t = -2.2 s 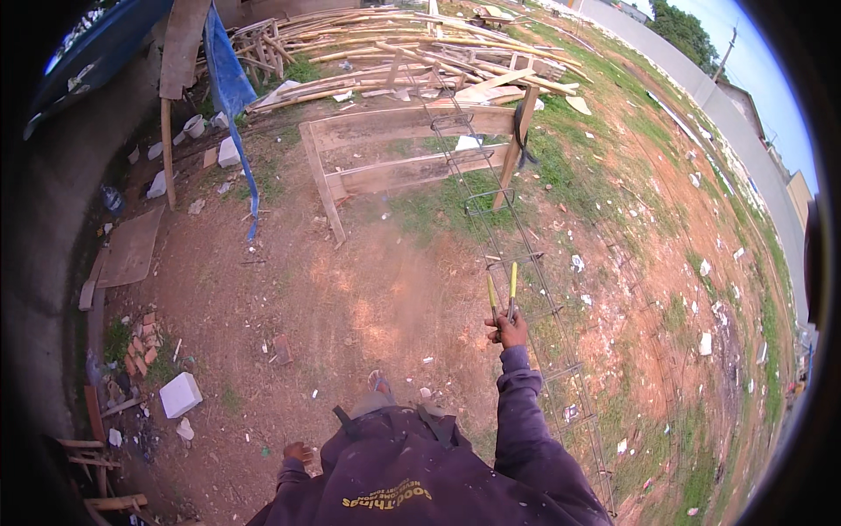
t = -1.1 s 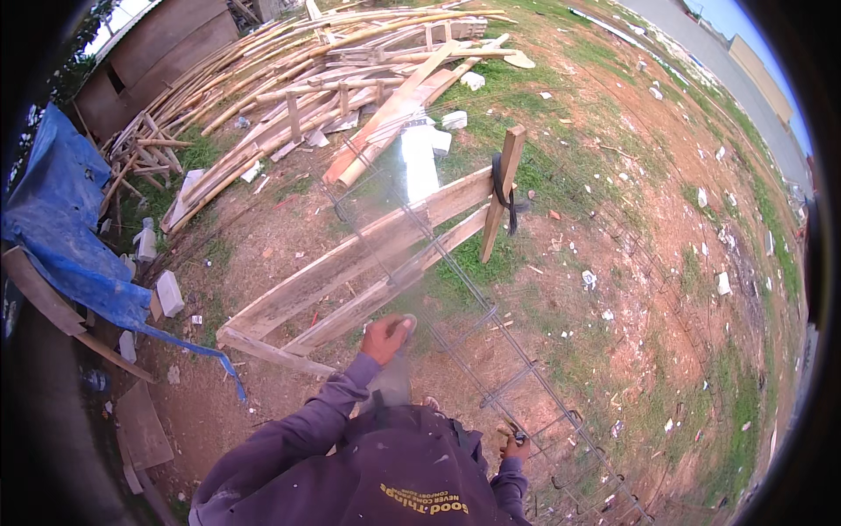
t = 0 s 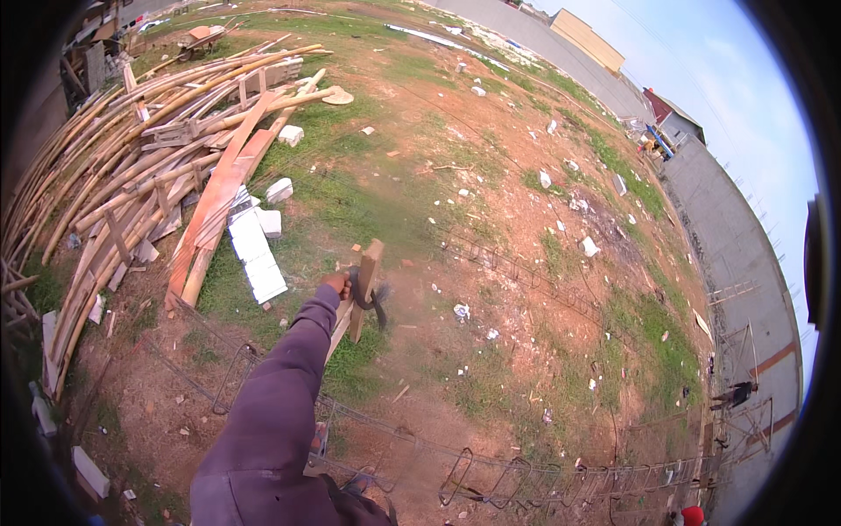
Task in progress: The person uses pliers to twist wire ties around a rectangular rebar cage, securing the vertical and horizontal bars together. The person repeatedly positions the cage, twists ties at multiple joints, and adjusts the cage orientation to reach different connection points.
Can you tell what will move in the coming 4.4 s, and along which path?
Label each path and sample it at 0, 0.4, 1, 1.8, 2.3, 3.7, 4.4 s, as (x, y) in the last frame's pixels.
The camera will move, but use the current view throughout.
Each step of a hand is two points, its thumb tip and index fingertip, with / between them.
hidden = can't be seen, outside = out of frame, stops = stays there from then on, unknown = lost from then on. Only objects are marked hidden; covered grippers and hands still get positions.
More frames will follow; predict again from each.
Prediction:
left hand: (346, 273)/(346, 280) (338, 270)/(338, 274) (343, 262)/(335, 270) (337, 259)/(325, 265) (318, 252)/(317, 262) (321, 266)/(324, 275) (329, 270)/(329, 274)
right hand: (435, 508)/(438, 505) outside outside outside outside outside outside

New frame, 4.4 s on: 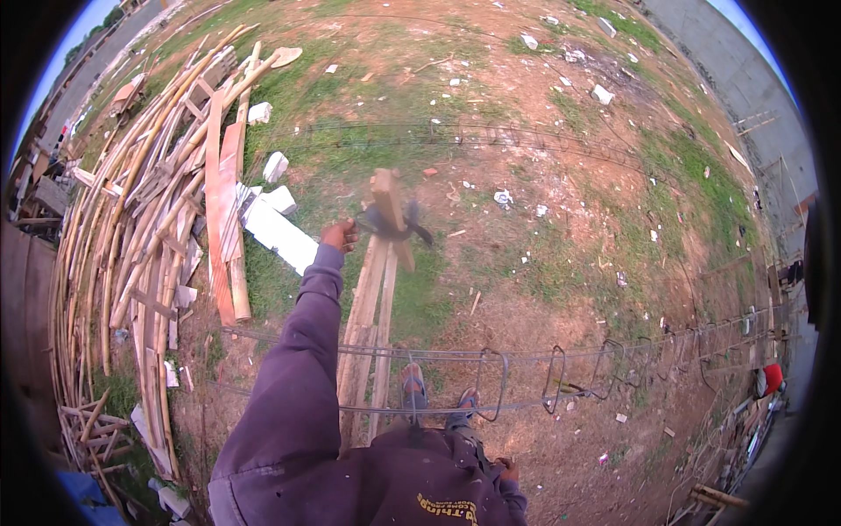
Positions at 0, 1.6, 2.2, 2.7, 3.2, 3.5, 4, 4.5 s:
thin wire tie: (355, 222) (314, 201) (487, 343) (604, 432) (579, 449) (550, 392) (438, 417) (345, 506)
left hand: (350, 219)/(353, 223) (295, 202)/(301, 215) (542, 486)/(542, 481) (611, 428)/(610, 411) (594, 428)/(598, 424) (540, 398)/(555, 387) (413, 430)/(437, 420) (326, 516)/(346, 518)
right hand: (495, 461)/(496, 459) (501, 477)/(500, 475) (634, 382)/(623, 368) (600, 441)/(580, 439) (568, 470)/(548, 463) (553, 493)/(539, 490) (600, 497)/(587, 509) (537, 519)/(518, 520)

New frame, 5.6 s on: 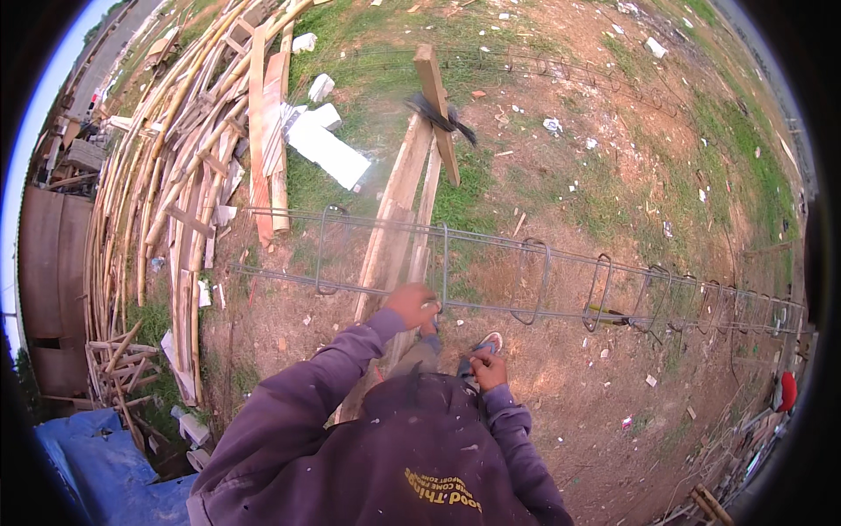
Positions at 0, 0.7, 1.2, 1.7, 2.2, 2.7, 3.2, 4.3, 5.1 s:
thin wire tie: (451, 323) (427, 315) (421, 304) (424, 307) (426, 304) (426, 308) (440, 306) (428, 319) (433, 317)
left hand: (441, 312)/(432, 300) (428, 304)/(414, 286) (421, 297)/(421, 286) (418, 298)/(422, 290) (429, 296)/(415, 301) (431, 301)/(416, 303) (436, 307)/(423, 306) (430, 309)/(419, 315) (430, 314)/(417, 314)
right hand: (473, 360)/(468, 357) (426, 328)/(426, 328) (419, 313)/(417, 312) (425, 313)/(419, 315) (425, 313)/(419, 314) (422, 318)/(418, 319) (448, 312)/(454, 306) (435, 342)/(440, 332) (485, 346)/(487, 348)

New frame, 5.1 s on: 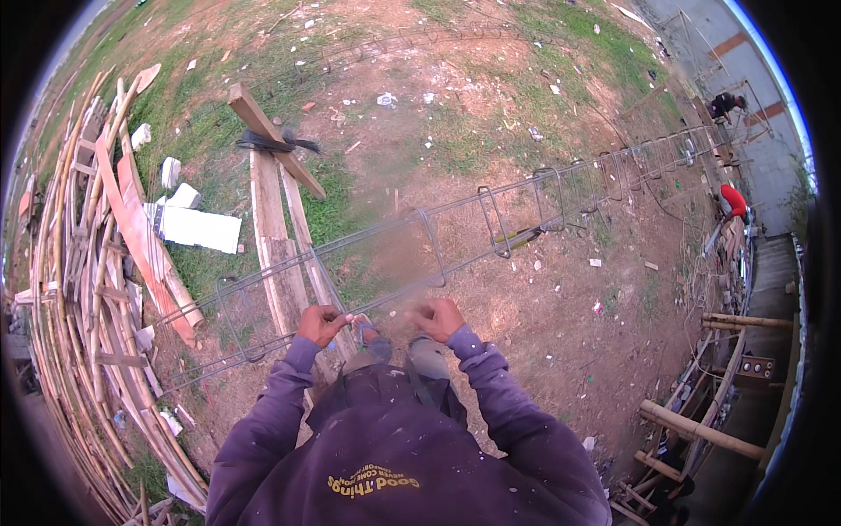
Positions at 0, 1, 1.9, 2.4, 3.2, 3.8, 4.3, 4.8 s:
yellow-handled pliers: (519, 239) (626, 256) (364, 330) (376, 355) (378, 354) (373, 356) (394, 347) (392, 337)
thin wire tie: (355, 318) (343, 317) (358, 311) (357, 309) (362, 310) (361, 311) (373, 313) (372, 309)
left hand: (350, 317)/(340, 324) (338, 318)/(334, 327) (357, 309)/(350, 317) (355, 308)/(352, 314) (359, 309)/(355, 317) (359, 310)/(354, 318) (379, 342)/(380, 348) (396, 303)/(406, 313)
right hand: (414, 316)/(418, 318) (652, 258)/(649, 248) (391, 332)/(392, 315) (387, 358)/(395, 349) (403, 364)/(409, 363) (408, 361)/(416, 374) (433, 379)/(440, 376) (438, 352)/(439, 329)

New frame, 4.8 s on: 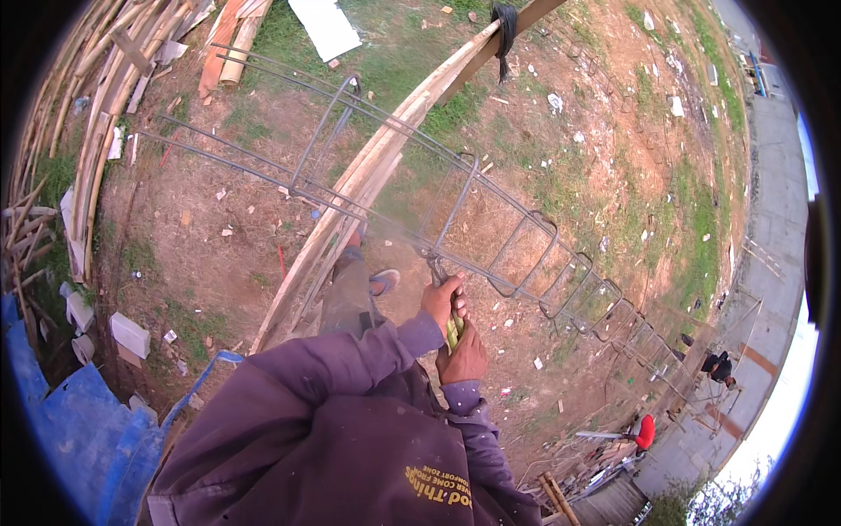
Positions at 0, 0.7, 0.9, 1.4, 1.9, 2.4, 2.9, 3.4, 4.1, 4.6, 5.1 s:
yellow-handled pliers: (448, 309) (438, 306) (445, 301) (463, 314) (498, 349) (510, 339) (516, 327) (509, 286) stops
long rectangular rebar cage: (528, 260) (528, 260) (528, 260) (528, 260) (543, 264) (527, 255) (527, 255) (527, 255) (527, 255) (527, 255) (483, 252)
thin wire tie: hidden hidden hidden hidden hidden hidden hidden (449, 339) (461, 323) (433, 257) (422, 215)
left hand: (461, 275)/(459, 290) (454, 270)/(456, 286) (461, 271)/(455, 281) (451, 300)/(448, 302) (461, 286)/(453, 298) (333, 278)/(335, 294) (362, 302)/(364, 310) (447, 341)/(444, 337) (467, 322)/(464, 302) (422, 211)/(428, 219) (327, 107)/(339, 93)
right hand: (440, 340)/(462, 325) (420, 351)/(422, 344) (426, 340)/(432, 329) (460, 355)/(455, 334) (482, 380)/(482, 369) (520, 343)/(520, 339) (531, 346)/(530, 334) (515, 286)/(526, 293) (463, 338)/(454, 339) (442, 280)/(435, 273) (426, 208)/(417, 210)

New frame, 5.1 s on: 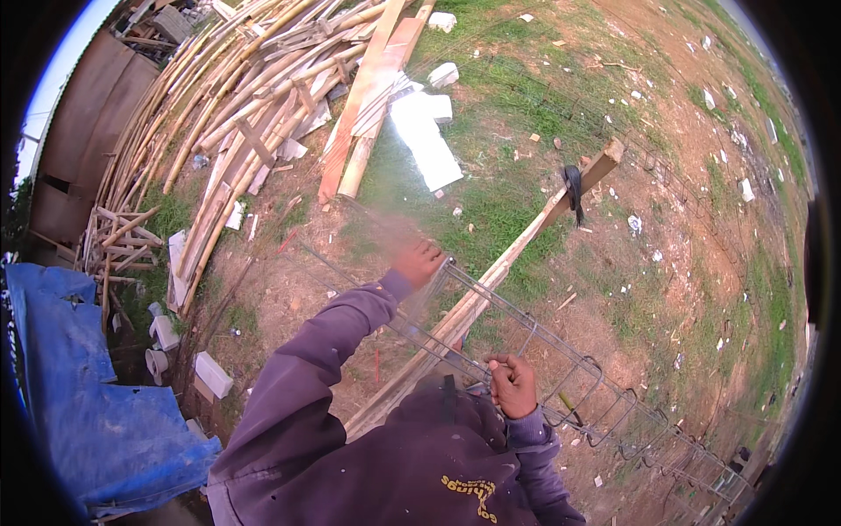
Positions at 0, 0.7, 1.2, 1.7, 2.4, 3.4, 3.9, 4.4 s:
long rectangular rebar cage: (552, 381) (553, 381) (555, 381) (554, 383) (560, 386) (564, 381) (561, 382) (592, 390)
thin wire tie: (489, 367) (440, 295) (445, 293) (451, 270) (458, 275) (465, 265) (459, 270) (466, 270)
left hand: (431, 264)/(441, 253) (441, 268)/(438, 254) (448, 281)/(429, 256) (453, 256)/(448, 256) (447, 270)/(453, 264) (460, 265)/(453, 257) (460, 264)/(454, 257) (459, 274)/(468, 247)
right hand: (492, 363)/(487, 363) (439, 307)/(440, 309) (442, 312)/(442, 313) (448, 288)/(451, 286) (465, 275)/(465, 281) (465, 271)/(476, 257) (450, 289)/(454, 279) (476, 275)/(477, 272)

